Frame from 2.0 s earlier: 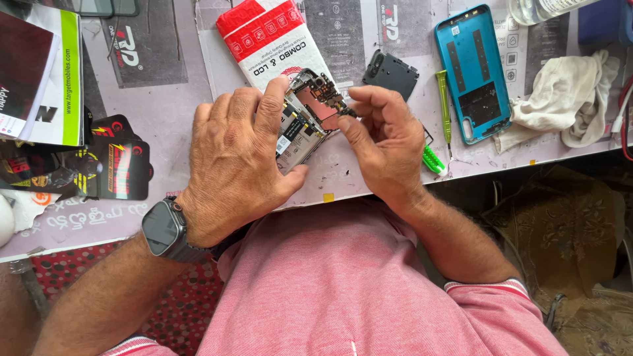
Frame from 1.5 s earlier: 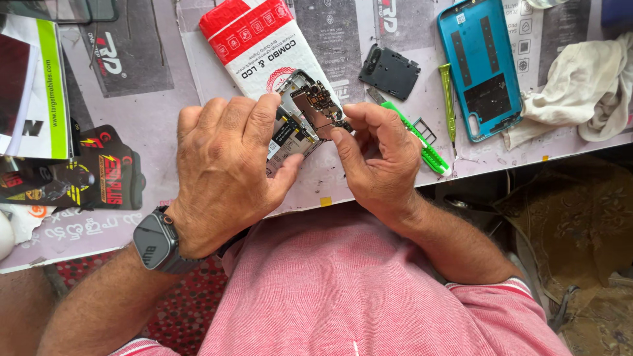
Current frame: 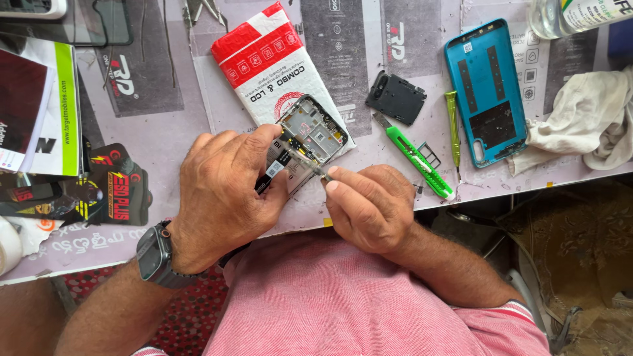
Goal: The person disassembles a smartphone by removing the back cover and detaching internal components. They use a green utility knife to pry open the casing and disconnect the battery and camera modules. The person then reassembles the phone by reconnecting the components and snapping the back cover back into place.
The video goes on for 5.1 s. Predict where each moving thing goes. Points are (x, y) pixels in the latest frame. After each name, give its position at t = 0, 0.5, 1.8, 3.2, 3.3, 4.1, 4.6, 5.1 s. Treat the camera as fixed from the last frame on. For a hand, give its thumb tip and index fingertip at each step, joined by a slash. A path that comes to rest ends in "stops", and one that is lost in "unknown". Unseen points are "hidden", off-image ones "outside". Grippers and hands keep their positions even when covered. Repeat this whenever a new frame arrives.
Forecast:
opened smartphone body with battery: (293, 150) (289, 164) (282, 171) (287, 165) (289, 169) (287, 173) (287, 175) (285, 179)
phone motherboard with metal shields: (306, 161) (326, 133) (315, 132) (319, 129) (321, 132) (321, 135) (318, 135) (311, 138)
left hand: (282, 173)/(278, 132) (278, 173)/(277, 136) (275, 181)/(270, 138) (290, 205)/(244, 137) (291, 207)/(247, 141) (294, 126)/(294, 108) (302, 127)/(295, 123) (289, 127)/(301, 122)
right hand: (328, 183)/(335, 185) (345, 156)/(361, 151) (341, 150)/(346, 125) (339, 152)/(350, 122) (339, 151)/(342, 121) (331, 158)/(323, 133) (320, 138)/(316, 136) (317, 138)/(316, 135)

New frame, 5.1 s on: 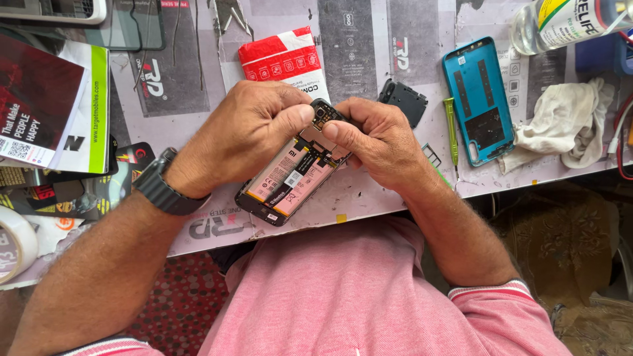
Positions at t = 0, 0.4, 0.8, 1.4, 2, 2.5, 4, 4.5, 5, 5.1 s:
phone motherboard with metal shields: (323, 127) (322, 125) (322, 125) (318, 111) (321, 111) (321, 113) (323, 117) (321, 118) stops
left hand: (308, 113)/(315, 112) (309, 131)/(318, 117) (312, 131)/(314, 118) (303, 115)/(309, 108) (301, 122)/(310, 106) (297, 117)/(308, 110) (309, 127)/(309, 115) (307, 138)/(309, 115) stops
right hand: (329, 127)/(324, 128) (329, 124)/(326, 127) (327, 128)/(325, 130) (328, 112)/(321, 108) (330, 120)/(323, 110) (329, 129)/(324, 110) (321, 131)/(325, 121) (319, 130)/(323, 120) (320, 141)/(319, 116) (320, 141)/(318, 116)

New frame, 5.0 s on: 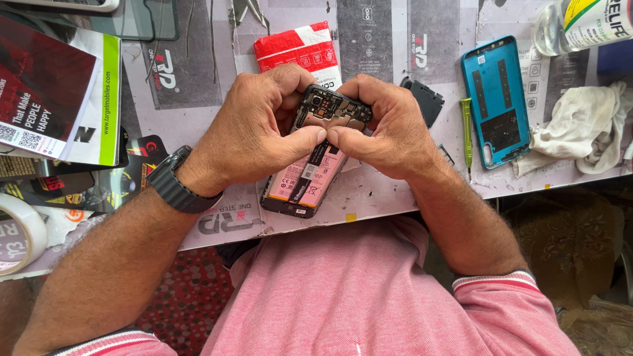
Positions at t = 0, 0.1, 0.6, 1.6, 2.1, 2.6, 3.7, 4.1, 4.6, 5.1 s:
left hand: (316, 131)/(319, 104) (317, 130)/(319, 104) (317, 129)/(319, 107) (320, 128)/(318, 100) (318, 126)/(318, 101) (313, 128)/(318, 105) (310, 134)/(320, 105) (315, 153)/(323, 98) (318, 163)/(336, 75) (319, 159)/(336, 81)
right hand: (332, 135)/(332, 108) (332, 135)/(331, 108) (340, 135)/(329, 107) (321, 134)/(332, 111) (344, 142)/(326, 105) (334, 135)/(330, 113) (330, 152)/(328, 107) (324, 151)/(335, 103) (326, 154)/(335, 103) (333, 139)/(337, 106)

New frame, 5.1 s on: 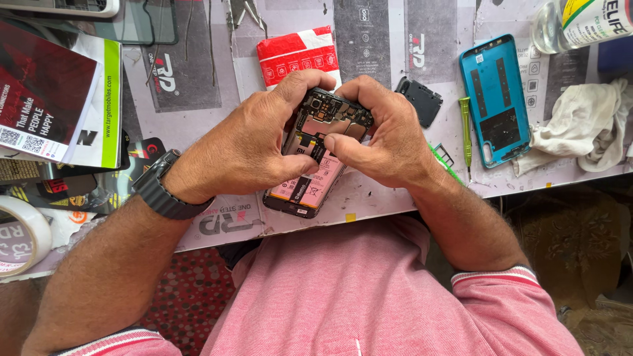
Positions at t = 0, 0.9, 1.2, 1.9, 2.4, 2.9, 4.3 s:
opened smartphone body with battery: (315, 154) (316, 155) (316, 156) (316, 157) (303, 151) (308, 157) (301, 158)
phone motherboard with metal shields: (333, 118) (334, 118) (332, 119) (332, 117) (319, 109) (332, 115) (319, 117)
left hand: (318, 160)/(333, 82) (314, 135)/(326, 91) (313, 135)/(323, 95) (313, 130)/(323, 102) (307, 122)/(310, 74) (311, 127)/(318, 95) (303, 145)/(293, 95)
right hand: (332, 140)/(335, 107) (332, 139)/(335, 109) (331, 141)/(332, 111) (343, 132)/(331, 108) (451, 131)/(479, 113) (481, 158)/(490, 146) (382, 137)/(396, 98)

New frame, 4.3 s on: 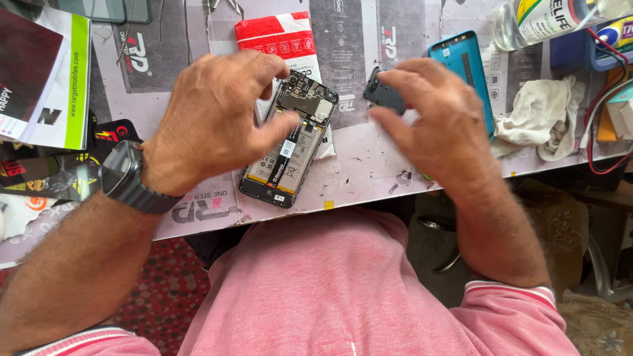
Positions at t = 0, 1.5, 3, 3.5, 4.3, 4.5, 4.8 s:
opened smartphone body with battery: (290, 139) (304, 107) (308, 108) (309, 108) (308, 113) stops
phone motherboard with metal shields: (307, 98) (327, 64) (319, 76) stops
left hand: (292, 126)/(281, 76) (300, 138)/(294, 10) (304, 94)/(307, 63) (305, 96)/(309, 64) (308, 92)/(304, 58) (304, 92)/(301, 48) (307, 92)/(300, 47)
right hand: (368, 119)/(381, 81) (348, 59)/(346, 56) (311, 114)/(324, 51) (321, 105)/(326, 53) (324, 103)/(324, 54) (323, 102)/(325, 57) (322, 110)/(323, 55)

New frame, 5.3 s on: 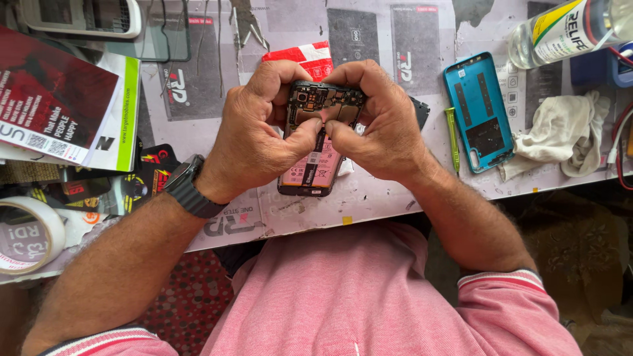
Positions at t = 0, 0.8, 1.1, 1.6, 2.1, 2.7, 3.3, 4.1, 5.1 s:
phone motherboard with metal shields: (325, 106) (326, 110) (328, 107) (326, 109) (326, 112) (323, 112) (313, 108) stops
left hand: (318, 120)/(307, 77) (308, 129)/(310, 84) (321, 151)/(317, 76) (316, 142)/(318, 77) (314, 129)/(313, 85) (314, 128)/(310, 88) (312, 121)/(301, 79) stops
right hand: (332, 123)/(331, 82) (332, 130)/(330, 87) (334, 125)/(334, 85) (332, 128)/(334, 87) (329, 131)/(331, 89) (324, 130)/(327, 90) (334, 137)/(317, 82) (329, 129)/(320, 84) (326, 127)/(318, 82)

